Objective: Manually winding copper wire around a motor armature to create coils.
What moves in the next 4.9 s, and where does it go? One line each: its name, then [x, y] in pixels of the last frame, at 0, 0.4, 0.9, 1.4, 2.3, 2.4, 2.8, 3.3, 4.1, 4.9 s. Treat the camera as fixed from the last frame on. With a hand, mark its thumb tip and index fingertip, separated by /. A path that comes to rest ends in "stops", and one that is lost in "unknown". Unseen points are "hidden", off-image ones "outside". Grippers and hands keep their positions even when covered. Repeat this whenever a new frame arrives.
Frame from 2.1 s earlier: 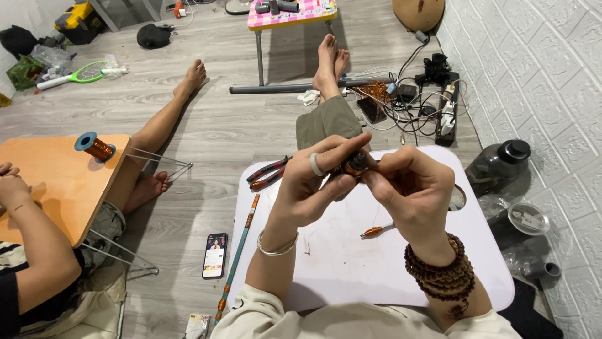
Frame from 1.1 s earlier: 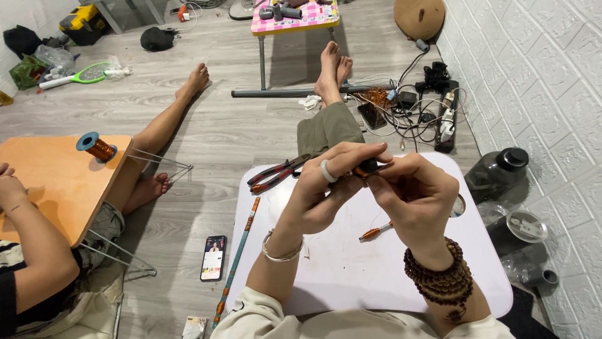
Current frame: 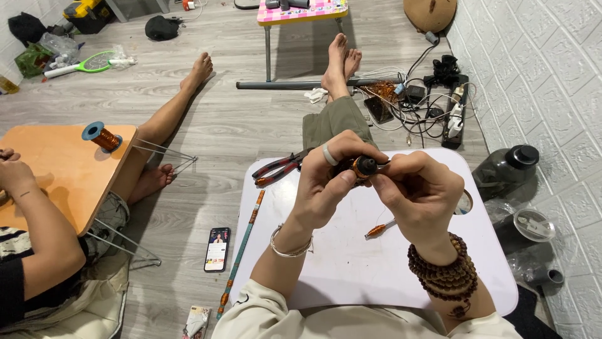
black motor armature with copper coil: [357, 169] [357, 168] [350, 170] [350, 172] [370, 163] [373, 163] [373, 166] [364, 173] [353, 181] [351, 178]
left hand: [354, 174]/[382, 157] [359, 176]/[382, 156] [362, 182]/[381, 161] [359, 182]/[379, 164] [375, 171]/[389, 140] [375, 172]/[389, 140] [372, 173]/[391, 140] [361, 181]/[387, 156] [362, 188]/[377, 171] [358, 190]/[370, 179]
right hand: [374, 175]/[378, 177] [373, 175]/[376, 177] [368, 177]/[374, 181] [369, 178]/[375, 183] [382, 172]/[387, 175] [383, 170]/[387, 175] [383, 174]/[387, 178] [375, 179]/[381, 184] [370, 185]/[375, 188] [367, 183]/[371, 188]

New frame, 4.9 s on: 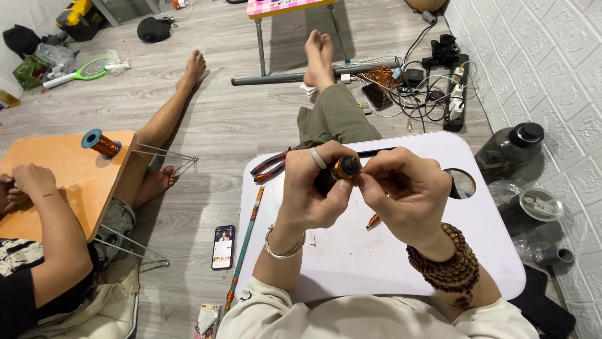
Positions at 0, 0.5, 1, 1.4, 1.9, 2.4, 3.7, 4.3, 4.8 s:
black motor armature with copper coil: [340, 170] [356, 157] [355, 155] [344, 163] [349, 159] [358, 149] [338, 165] [344, 160] [357, 146]
left hand: [348, 183]/[360, 170] [345, 181]/[363, 159] [357, 168]/[382, 136] [349, 171]/[369, 150] [351, 169]/[375, 130] [351, 156]/[365, 122] [353, 171]/[367, 154] [345, 167]/[364, 131] [347, 155]/[367, 123]
right hand: [358, 175]/[363, 180] [368, 168]/[372, 171] [372, 160]/[376, 164] [361, 168]/[367, 172] [366, 161]/[370, 166] [371, 153]/[372, 158] [358, 169]/[361, 173] [361, 162]/[361, 165] [369, 152]/[371, 157]

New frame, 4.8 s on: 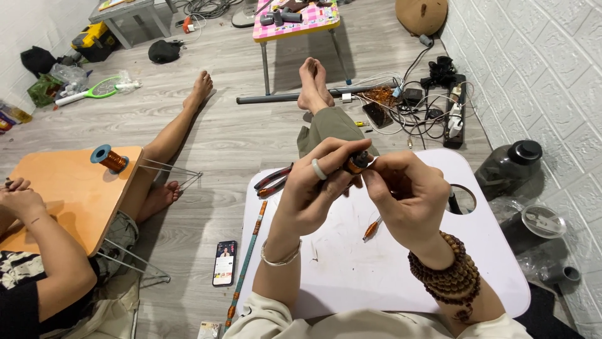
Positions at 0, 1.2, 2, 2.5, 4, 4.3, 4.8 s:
black motor armature with copper coil: [355, 163] [333, 178] [353, 166] [344, 178] [354, 170] [353, 172] [342, 184]
left hand: [345, 172]/[364, 142] [346, 185]/[355, 170] [352, 175]/[370, 143] [351, 184]/[367, 162] [352, 177]/[364, 142] [345, 179]/[363, 141] [345, 192]/[369, 162]
right hand: [366, 169]/[368, 173] [354, 176]/[354, 178] [371, 169]/[375, 172] [363, 183]/[367, 181] [367, 173]/[372, 176] [366, 178]/[367, 178] [362, 189]/[366, 192]

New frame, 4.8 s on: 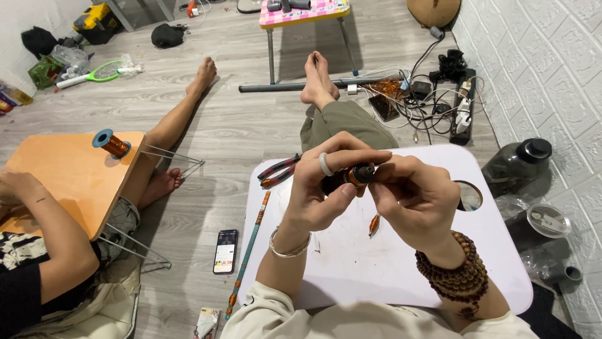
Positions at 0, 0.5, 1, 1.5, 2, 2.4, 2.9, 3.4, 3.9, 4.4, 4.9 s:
black motor armature with copper coil: [354, 176] [354, 176] [357, 175] [370, 171] [375, 169] [365, 171] [359, 171] stops
left hand: [357, 184]/[382, 154] [361, 183]/[383, 162] [357, 183]/[383, 154] [370, 183]/[383, 142] [365, 170]/[390, 146] [365, 178]/[388, 149] [362, 179]/[380, 157] [362, 182]/[381, 160] [362, 181]/[378, 163] [364, 179]/[382, 160] [363, 183]/[379, 166]
right hand: [372, 182]/[376, 185] [370, 188]/[380, 187] [370, 183]/[381, 188] [380, 181]/[387, 184] [378, 181]/[388, 183] [377, 179]/[385, 179] [375, 180]/[384, 180] [371, 180]/[380, 180] stops

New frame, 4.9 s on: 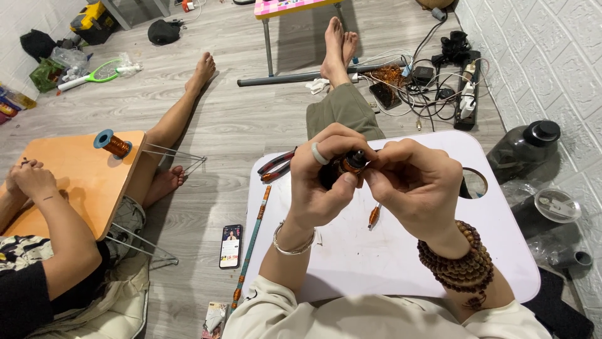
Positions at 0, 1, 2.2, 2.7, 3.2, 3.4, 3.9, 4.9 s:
black motor armature with copper coil: [348, 164] [357, 158] [353, 167] [357, 161] [345, 169] [343, 170] [347, 165] [359, 159]
left hand: [356, 174]/[372, 157] [356, 167]/[377, 135] [351, 175]/[382, 142] [352, 173]/[378, 132] [354, 177]/[374, 159] [353, 179]/[371, 164] [356, 174]/[376, 154] [360, 166]/[382, 134]
right hand: [365, 169]/[370, 169] [370, 165]/[373, 163] [372, 169]/[377, 166] [375, 164]/[381, 163] [367, 168]/[372, 168] [366, 169]/[371, 169] [368, 167]/[374, 167] [368, 167]/[378, 166]

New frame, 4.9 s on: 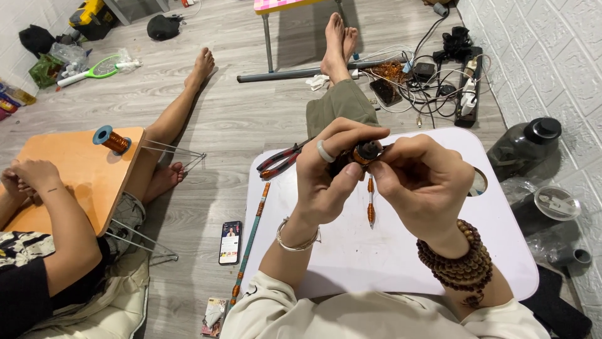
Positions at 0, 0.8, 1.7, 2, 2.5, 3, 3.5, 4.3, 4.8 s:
black motor armature with copper coil: [360, 154] [346, 161] [364, 158] [355, 162] [346, 166] [345, 168] [350, 163] [345, 167] [345, 166]
left hand: [361, 162]/[384, 129] [361, 166]/[375, 153] [353, 159]/[383, 126] [347, 171]/[380, 140] [351, 176]/[376, 157] [354, 180]/[372, 162] [357, 175]/[379, 146] [355, 178]/[373, 159] [354, 175]/[375, 156]
right hand: [369, 163]/[380, 162] [371, 166]/[375, 167] [377, 161]/[381, 163] [371, 167]/[377, 167] [367, 171]/[371, 169] [370, 172]/[374, 169] [369, 169]/[373, 168] stops

